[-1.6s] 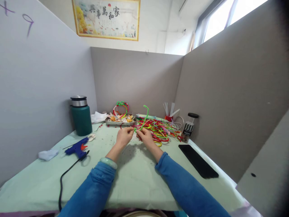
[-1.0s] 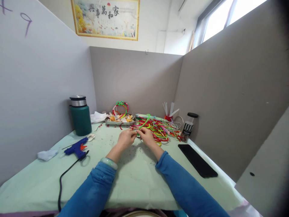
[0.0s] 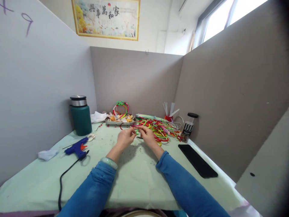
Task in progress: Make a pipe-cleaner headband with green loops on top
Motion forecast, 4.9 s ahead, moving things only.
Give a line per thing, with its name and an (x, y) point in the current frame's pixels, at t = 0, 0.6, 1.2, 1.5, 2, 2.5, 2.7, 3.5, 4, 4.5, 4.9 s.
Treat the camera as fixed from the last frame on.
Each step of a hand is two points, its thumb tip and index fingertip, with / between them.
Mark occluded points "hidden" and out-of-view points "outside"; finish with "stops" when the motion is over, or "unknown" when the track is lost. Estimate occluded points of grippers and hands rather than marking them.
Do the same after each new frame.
left hand: (136, 134)/(135, 133) (135, 132)/(137, 131) (135, 132)/(138, 130) (137, 132)/(140, 130) (138, 134)/(140, 134) (134, 129)/(135, 129) (133, 130)/(134, 129) (137, 133)/(137, 133) (138, 135)/(137, 138) (135, 133)/(135, 136) (133, 135)/(133, 139)
right hand: (140, 129)/(137, 128) (139, 132)/(137, 130) (140, 128)/(138, 132) (138, 130)/(138, 131) (139, 130)/(139, 134) (138, 130)/(139, 133) (137, 130)/(138, 134) (137, 130)/(137, 132) (139, 130)/(139, 134) (138, 133)/(136, 133) (135, 136)/(135, 137)

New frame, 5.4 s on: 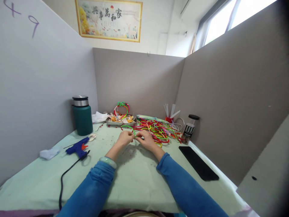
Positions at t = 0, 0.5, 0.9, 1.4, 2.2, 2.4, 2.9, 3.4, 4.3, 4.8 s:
left hand: (134, 137)/(134, 140) (134, 136)/(138, 132) (134, 135)/(137, 131) (136, 134)/(138, 134) (134, 133)/(136, 133) (134, 133)/(135, 133) (135, 135)/(136, 132) (133, 138)/(136, 134) stops
right hand: (136, 138)/(136, 139) (138, 136)/(137, 136) (138, 135)/(138, 135) (138, 134)/(138, 135) (135, 138)/(135, 141) (137, 134)/(136, 136) (137, 134)/(137, 135) (137, 133)/(139, 137) (138, 132)/(140, 137) (138, 131)/(140, 137)

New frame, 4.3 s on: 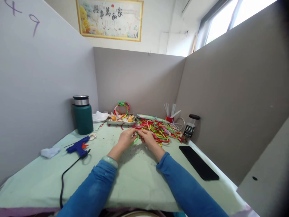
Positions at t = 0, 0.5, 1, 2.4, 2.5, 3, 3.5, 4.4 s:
left hand: (135, 135)/(137, 133) (136, 134)/(138, 133) (136, 133)/(135, 136) (139, 135)/(137, 136) (138, 133)/(138, 137) (139, 131)/(140, 130) (136, 135)/(138, 135) (136, 134)/(138, 135)

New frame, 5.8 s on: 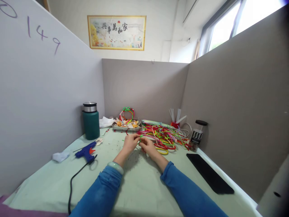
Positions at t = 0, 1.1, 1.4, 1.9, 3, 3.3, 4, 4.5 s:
thin headband with green pipe cleaner: (140, 138) (140, 139) (139, 137) (137, 137) (138, 138) (138, 139) (139, 140) (144, 145)
left hand: (139, 138)/(141, 137) (138, 138)/(140, 136) (137, 134)/(138, 133) (134, 134)/(136, 132) (140, 140)/(138, 145) (141, 140)/(138, 145) (140, 144)/(140, 146) (142, 148)/(140, 151)
right hand: (140, 143)/(139, 142) (140, 140)/(140, 143) (141, 139)/(140, 144) (141, 142)/(142, 147) (145, 135)/(144, 139) (142, 140)/(143, 143) (142, 140)/(141, 138) (148, 134)/(150, 138)

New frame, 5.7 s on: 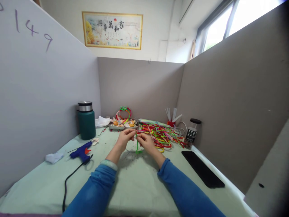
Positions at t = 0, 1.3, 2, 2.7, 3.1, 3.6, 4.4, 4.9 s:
yellow-handled scissors: (159, 149) (159, 149) (153, 147) (152, 145) (151, 139) (145, 143) (144, 145) (146, 144)
left hand: (137, 132)/(137, 132) (136, 133)/(135, 135) (138, 137)/(137, 137) stops
right hand: (137, 137)/(137, 141) (156, 136)/(157, 139) (154, 146)/(154, 143) (155, 148)/(153, 144) (150, 139)/(149, 135) (141, 143)/(141, 136) (138, 145)/(139, 141) (141, 142)/(144, 139)

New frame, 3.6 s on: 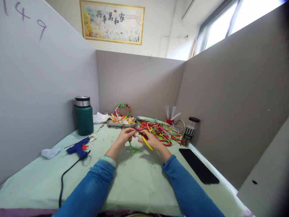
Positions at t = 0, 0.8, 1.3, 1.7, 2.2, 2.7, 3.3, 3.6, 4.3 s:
thin headband with green pipe cleaner: (134, 146) (133, 147) (133, 147) (135, 145) (135, 135) (142, 140) (141, 134) (140, 134) (141, 137)
left hand: (137, 131)/(135, 132) (137, 134)/(135, 136) (137, 133)/(135, 134) (134, 130)/(133, 131) (134, 130)/(132, 129) (139, 143)/(139, 144) (140, 141)/(138, 145) (140, 141)/(138, 145) (140, 137)/(139, 136)
right hand: (139, 140)/(139, 133) (136, 141)/(137, 138) (140, 139)/(142, 136) (145, 140)/(145, 139) (138, 143)/(139, 145) (141, 139)/(142, 140) (142, 132)/(143, 135) (142, 134)/(139, 134) (141, 137)/(138, 135)

